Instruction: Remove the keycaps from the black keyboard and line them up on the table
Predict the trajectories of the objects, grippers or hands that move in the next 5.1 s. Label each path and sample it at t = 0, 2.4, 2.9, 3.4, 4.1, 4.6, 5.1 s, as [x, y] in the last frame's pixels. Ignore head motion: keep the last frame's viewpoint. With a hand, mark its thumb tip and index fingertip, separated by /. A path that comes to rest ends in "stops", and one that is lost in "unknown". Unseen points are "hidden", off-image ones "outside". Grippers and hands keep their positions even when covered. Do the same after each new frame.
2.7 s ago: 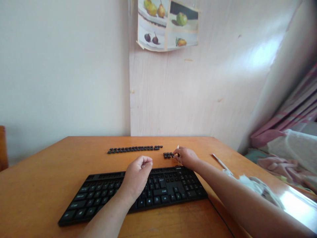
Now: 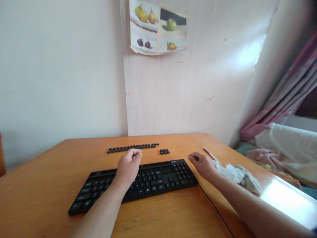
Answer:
black-handled wire keycap puller: [197, 159] [196, 162] [197, 162] [197, 162] [194, 159] [183, 161] [175, 164]
left hand: [141, 153]/[142, 153] [80, 179]/[82, 182] [84, 179]/[84, 183] [83, 180]/[83, 182] [85, 181]/[84, 184] [87, 181]/[86, 183] [88, 181]/[88, 183]
right hand: [190, 157]/[189, 161] [193, 161]/[191, 163] [191, 160]/[190, 163] [191, 159]/[189, 162] [188, 157]/[185, 155] [179, 163]/[175, 159] [177, 167]/[170, 161]

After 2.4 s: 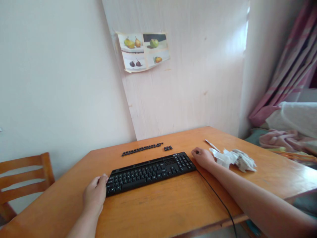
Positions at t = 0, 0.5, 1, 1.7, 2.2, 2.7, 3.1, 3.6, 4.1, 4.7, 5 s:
black-handled wire keycap puller: [197, 153] [197, 152] [197, 152] [191, 149] [182, 153] [176, 156] [178, 154] [178, 156] [177, 155] [175, 158] [174, 161]
right hand: [194, 152]/[193, 155] [192, 151]/[192, 154] [191, 151]/[191, 154] [185, 148]/[184, 147] [179, 155]/[176, 152] [177, 158]/[172, 155] [178, 156]/[173, 153] [179, 155]/[175, 156] [177, 157]/[172, 154] [177, 160]/[171, 157] [176, 162]/[171, 159]

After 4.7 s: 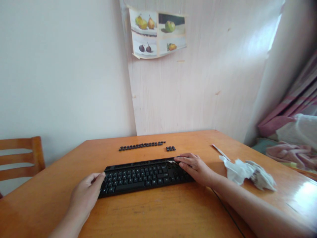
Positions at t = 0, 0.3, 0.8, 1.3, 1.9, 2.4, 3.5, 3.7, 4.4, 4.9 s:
black-handled wire keycap puller: [179, 162] [179, 165] [183, 161] [186, 161] [186, 159] [184, 160] [189, 163] [190, 163] [195, 152] [181, 141]
right hand: [182, 165]/[175, 160] [181, 167]/[175, 163] [184, 161]/[179, 160] [185, 160]/[181, 162] [187, 159]/[182, 157] [184, 161]/[179, 158] [187, 162]/[182, 164] [188, 161]/[183, 164] [195, 152]/[192, 148] [178, 142]/[179, 139]

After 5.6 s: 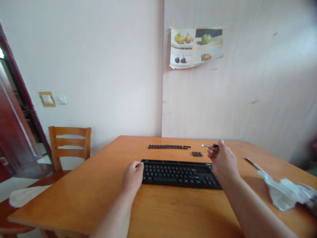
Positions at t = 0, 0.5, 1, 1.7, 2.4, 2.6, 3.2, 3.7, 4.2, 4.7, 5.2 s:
black-handled wire keycap puller: [216, 146] [219, 147] [209, 151] [195, 151] [159, 143] [159, 145] [153, 149] [149, 157] [148, 159] stops
left hand: [142, 163]/[143, 166] [139, 150]/[138, 149] [139, 148]/[138, 148] [144, 153]/[144, 155] [149, 148]/[153, 155] [148, 149]/[152, 154] [140, 146]/[143, 152] [141, 147]/[143, 154] [141, 148]/[144, 154] stops
right hand: [219, 141]/[215, 146] [222, 141]/[220, 147] [209, 146]/[209, 151] [189, 149]/[189, 151] [155, 140]/[156, 145] [154, 143]/[155, 146] [147, 151]/[149, 153] [144, 161]/[145, 161] [144, 163]/[145, 163] [144, 166]/[144, 165] [145, 164]/[145, 166]

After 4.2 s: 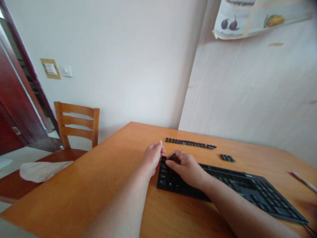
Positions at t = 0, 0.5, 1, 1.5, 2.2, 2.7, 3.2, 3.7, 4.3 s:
black-handled wire keycap puller: [173, 157] [172, 159] [173, 158] [174, 157] [182, 150] [183, 149] [186, 149] [188, 145] [179, 150]
black keycap: hidden hidden [163, 163] [164, 162] [169, 155] [173, 153] stops
left hand: [163, 141]/[164, 149] [163, 142]/[165, 149] [164, 143]/[165, 150] [164, 143]/[165, 150] [166, 143]/[166, 149] [173, 150]/[171, 152] [171, 149]/[169, 151] [170, 146]/[169, 149] [173, 148]/[172, 150]
right hand: [168, 162]/[168, 162] [167, 165]/[166, 164] [168, 163]/[167, 165] [168, 161]/[167, 164] [176, 150]/[174, 156] [176, 150]/[175, 152] [179, 148]/[177, 148] [182, 145]/[177, 143] [174, 153]/[172, 153]

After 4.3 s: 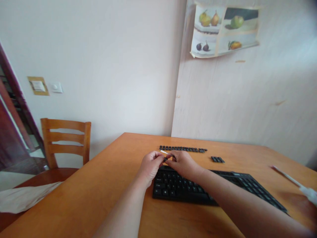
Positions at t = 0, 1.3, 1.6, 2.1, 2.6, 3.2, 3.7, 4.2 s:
black-handled wire keycap puller: [172, 157] [165, 148] [165, 148] [167, 143] [178, 146] [172, 163] [170, 166] [168, 165]
black keycap: [165, 159] [160, 151] stops
left hand: [166, 156]/[166, 158] [152, 153]/[153, 156] [152, 153]/[153, 156] [152, 153]/[154, 157] [153, 154]/[155, 158] [156, 156]/[157, 159] stops
right hand: [167, 161]/[166, 161] [164, 152]/[164, 153] [164, 152]/[164, 154] [164, 144]/[164, 149] [171, 147]/[170, 153] [164, 167]/[167, 174] [163, 169]/[167, 176] [162, 169]/[166, 176]

